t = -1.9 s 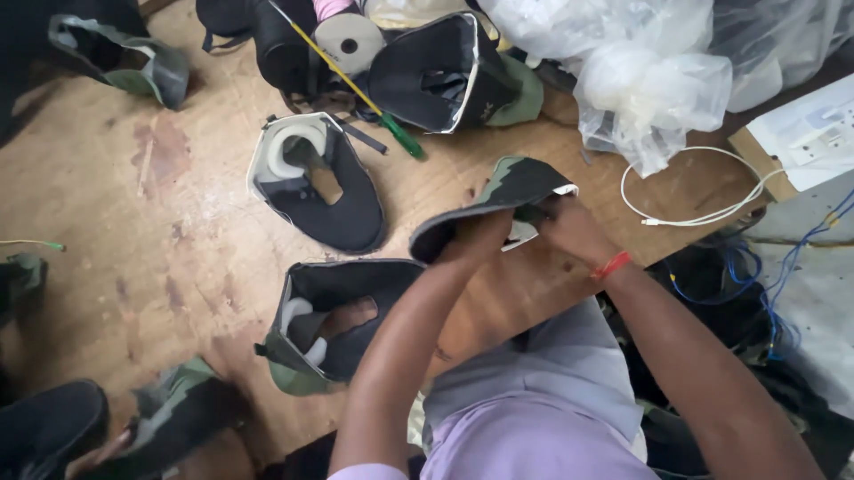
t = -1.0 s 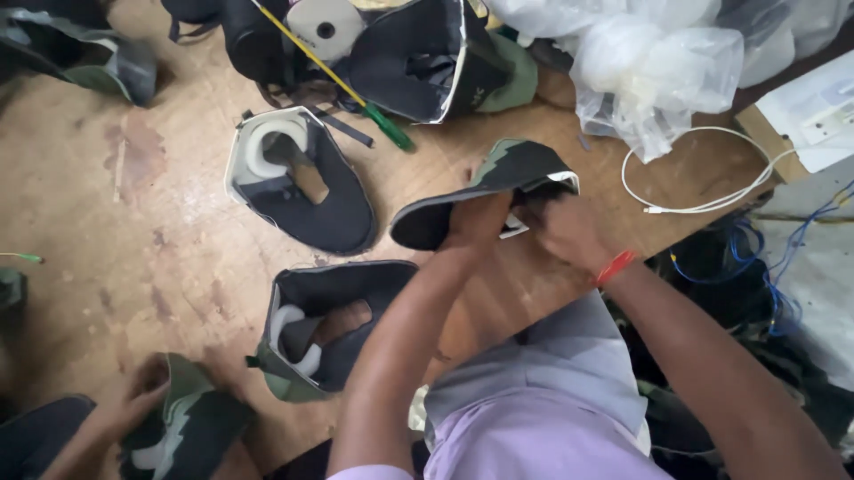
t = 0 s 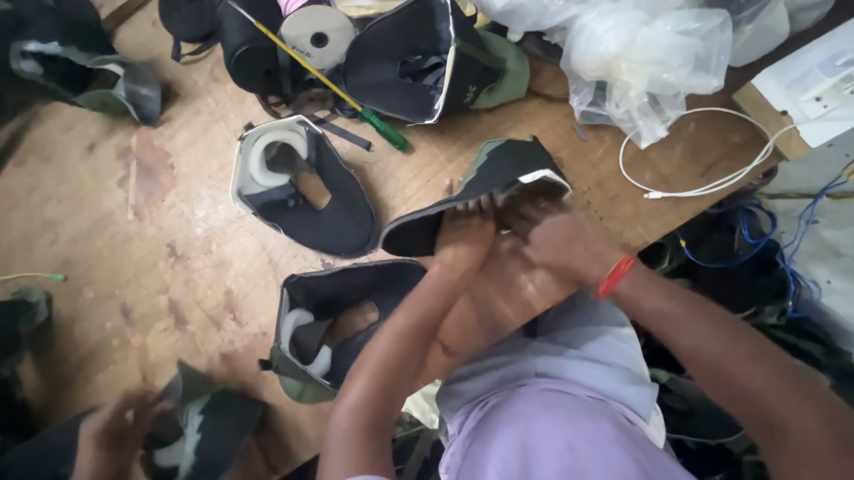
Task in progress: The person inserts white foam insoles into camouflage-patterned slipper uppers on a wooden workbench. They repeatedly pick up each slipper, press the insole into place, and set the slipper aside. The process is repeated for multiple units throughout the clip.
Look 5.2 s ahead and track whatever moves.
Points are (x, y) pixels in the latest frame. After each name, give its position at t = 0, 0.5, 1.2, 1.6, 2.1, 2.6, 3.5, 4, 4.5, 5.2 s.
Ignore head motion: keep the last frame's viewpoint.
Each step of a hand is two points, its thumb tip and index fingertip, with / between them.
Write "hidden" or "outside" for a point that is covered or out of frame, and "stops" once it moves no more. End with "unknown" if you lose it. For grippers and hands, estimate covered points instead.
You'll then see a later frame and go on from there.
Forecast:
black and green camouflage shoe upper: (483, 191) (503, 194) (502, 170) (548, 199) (544, 194) (538, 181) (530, 204) (549, 195) (544, 199) hidden
black and green camouflage shoe upper: (334, 327) (334, 327) (334, 327) (334, 327) (334, 327) (334, 327) (334, 327) (334, 327) (334, 327) (359, 327)
left hand: (486, 219)/(485, 196) (516, 251)/(516, 230) (528, 214)/(491, 174) (501, 220)/(497, 204) (488, 218)/(493, 182) (487, 226)/(493, 204) (520, 256)/(507, 211) (535, 288)/(522, 248) (485, 226)/(484, 175) (389, 282)/(384, 250)
right hand: (520, 250)/(513, 217) (519, 218)/(520, 215) (541, 235)/(536, 225) (536, 207)/(518, 181) (514, 212)/(506, 171) (515, 182)/(508, 163) (538, 258)/(517, 249) (518, 220)/(505, 202) (499, 271)/(485, 249) (479, 300)/(463, 291)

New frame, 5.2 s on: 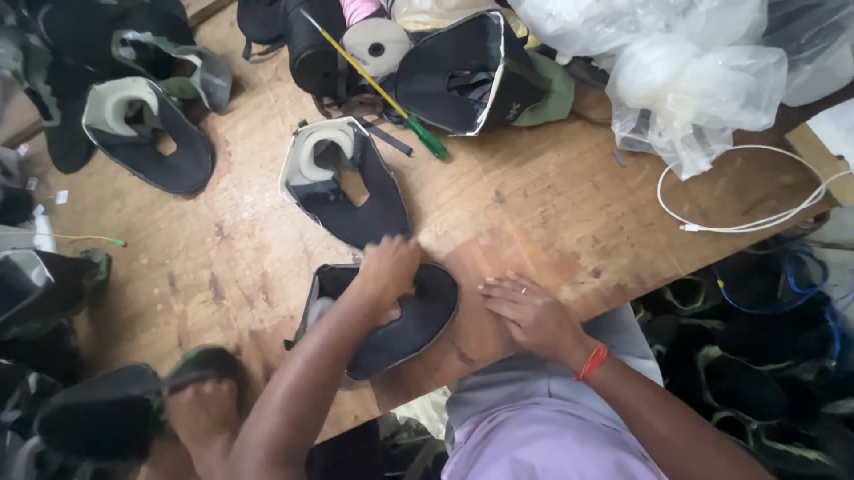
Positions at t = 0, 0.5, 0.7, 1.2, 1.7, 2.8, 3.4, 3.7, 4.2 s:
black and green camouflage shoe upper: (380, 320) (550, 253) (598, 272) (543, 299) (504, 216) (532, 189) (529, 191) (523, 164) (534, 177)
left hand: (414, 282)/(414, 250) (515, 237)/(508, 216) (536, 327)/(545, 277) (491, 212)/(486, 183) (541, 296)/(551, 274) (516, 229)/(517, 209) (542, 236)/(542, 215) (547, 238)/(534, 218) (545, 237)/(533, 213)
right hand: (501, 311)/(485, 299) (547, 274)/(559, 213) (606, 264)/(611, 212) (589, 263)/(572, 224) (573, 218)/(567, 207) (547, 210)/(549, 193) (534, 211)/(539, 201) (511, 209)/(504, 190) (529, 199)/(531, 197)

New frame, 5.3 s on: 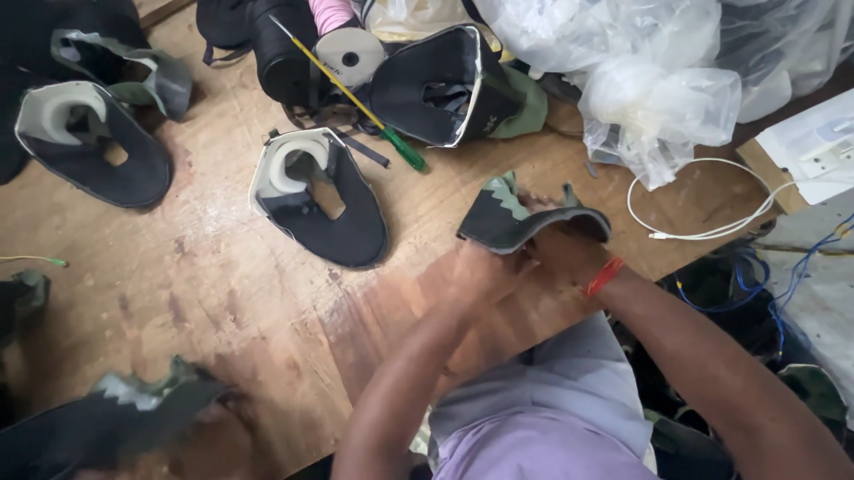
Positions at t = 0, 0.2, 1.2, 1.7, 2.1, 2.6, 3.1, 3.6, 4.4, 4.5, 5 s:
black and green camouflage shoe upper: (527, 217) (537, 206) (505, 193) (511, 190) (518, 211) (519, 200) (517, 214) (517, 204) (548, 211) (542, 197) (472, 213)
left hand: (536, 261)/(535, 227) (532, 257)/(533, 250) (504, 240)/(492, 198) (507, 198)/(509, 174) (491, 249)/(505, 218) (501, 241)/(509, 218) (494, 266)/(503, 238) (502, 277)/(492, 285) (520, 247)/(527, 235) (518, 227)/(527, 210) (479, 221)/(481, 202)
right hand: (520, 238)/(508, 202) (529, 238)/(520, 215) (527, 232)/(524, 226) (534, 234)/(526, 210) (535, 238)/(530, 223) (539, 243)/(523, 210) (533, 269)/(519, 249) (524, 225)/(525, 225) (504, 238)/(504, 219) (499, 248)/(508, 235) (516, 226)/(515, 217)

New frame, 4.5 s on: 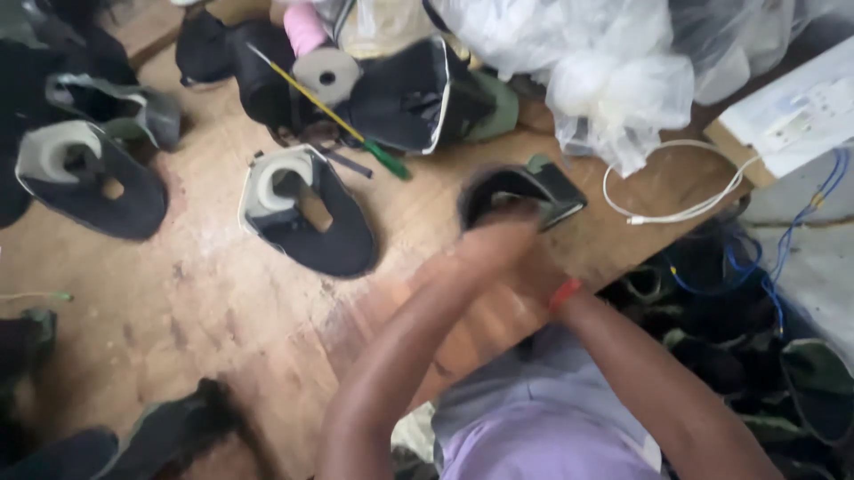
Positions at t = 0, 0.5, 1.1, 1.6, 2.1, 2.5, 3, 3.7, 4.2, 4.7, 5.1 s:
black and green camouflage shoe upper: (518, 197) (457, 220) (467, 222) (472, 215) (466, 235) (463, 225) (481, 238) (464, 226) (528, 219) stops
left hand: (499, 229)/(507, 211) (464, 227)/(465, 208) (479, 227)/(482, 205) (490, 211)/(492, 193) (466, 246)/(463, 214) (467, 242)/(468, 216) (485, 283)/(493, 256) (519, 251)/(516, 221) (483, 246)/(487, 233) (480, 236)/(475, 222) (483, 241)/(480, 220)
right hand: (480, 250)/(488, 236) (500, 228)/(499, 219) (506, 230)/(497, 215) (500, 238)/(498, 231) (494, 272)/(496, 243) (474, 289)/(475, 235) (501, 248)/(494, 240) (523, 202)/(505, 175) (513, 237)/(495, 219) (516, 228)/(500, 203) (509, 216)/(502, 195)

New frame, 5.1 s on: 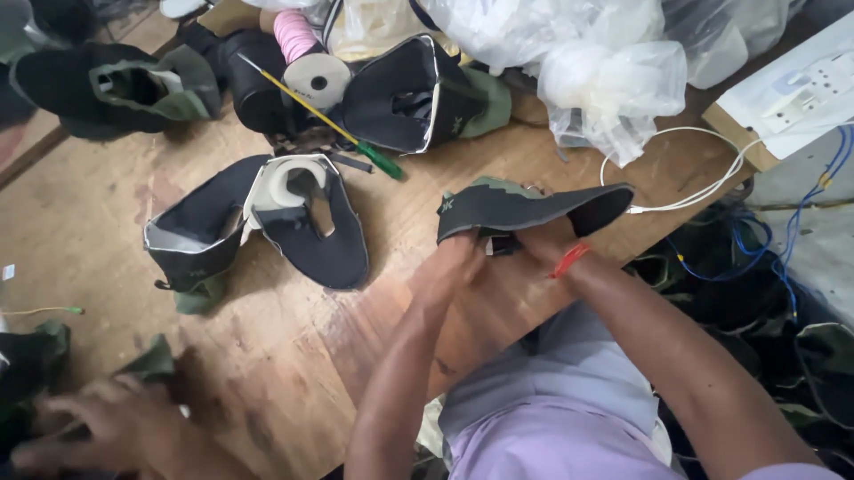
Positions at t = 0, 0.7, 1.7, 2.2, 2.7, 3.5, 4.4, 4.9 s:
camouflage shoe upper with white foam collar: (203, 233) (203, 233) (203, 233) (203, 233) (203, 233) (203, 233) (171, 208) (540, 180)
left hand: (483, 240)/(479, 218) (491, 259)/(493, 240) (532, 301)/(513, 258) (549, 301)/(520, 272) (515, 267)/(497, 253) (354, 236)/(298, 240) (197, 255)/(203, 249) (450, 240)/(457, 231)
right hand: (508, 213)/(501, 191) (522, 220)/(517, 205) (506, 238)/(498, 227) (504, 245)/(486, 226) (489, 238)/(481, 221) (470, 320)/(453, 309) (464, 324)/(447, 312) (485, 276)/(484, 238)

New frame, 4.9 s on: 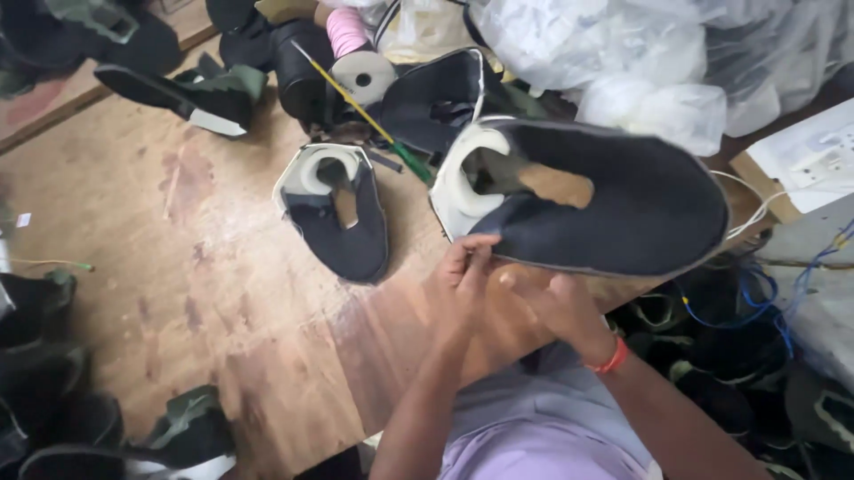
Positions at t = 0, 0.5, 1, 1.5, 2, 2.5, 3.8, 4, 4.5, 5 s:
camouflage shoe upper with white foam collar: (574, 197) (394, 75) (397, 96) stops
camouflage shoe upper with white insert: (194, 96) (194, 96) (194, 96) (184, 50) outside (471, 209) (402, 207) (508, 211) (479, 214) (476, 209)
left hand: (475, 244)/(483, 237) (370, 122)/(340, 93) (242, 139)/(231, 126) (206, 91)/(177, 97) (178, 50)/(148, 37) (453, 253)/(448, 243) (479, 243)/(482, 210) (505, 250)/(519, 214) (504, 270)/(493, 228) (481, 244)/(484, 216)
right hand: (507, 284)/(509, 247) (525, 291)/(525, 271) (515, 286)/(520, 260) (506, 297)/(519, 268) (504, 291)/(515, 261) (543, 294)/(549, 253) (598, 289)/(596, 268) (510, 281)/(479, 261) (529, 237)/(542, 203) (537, 280)/(540, 268)

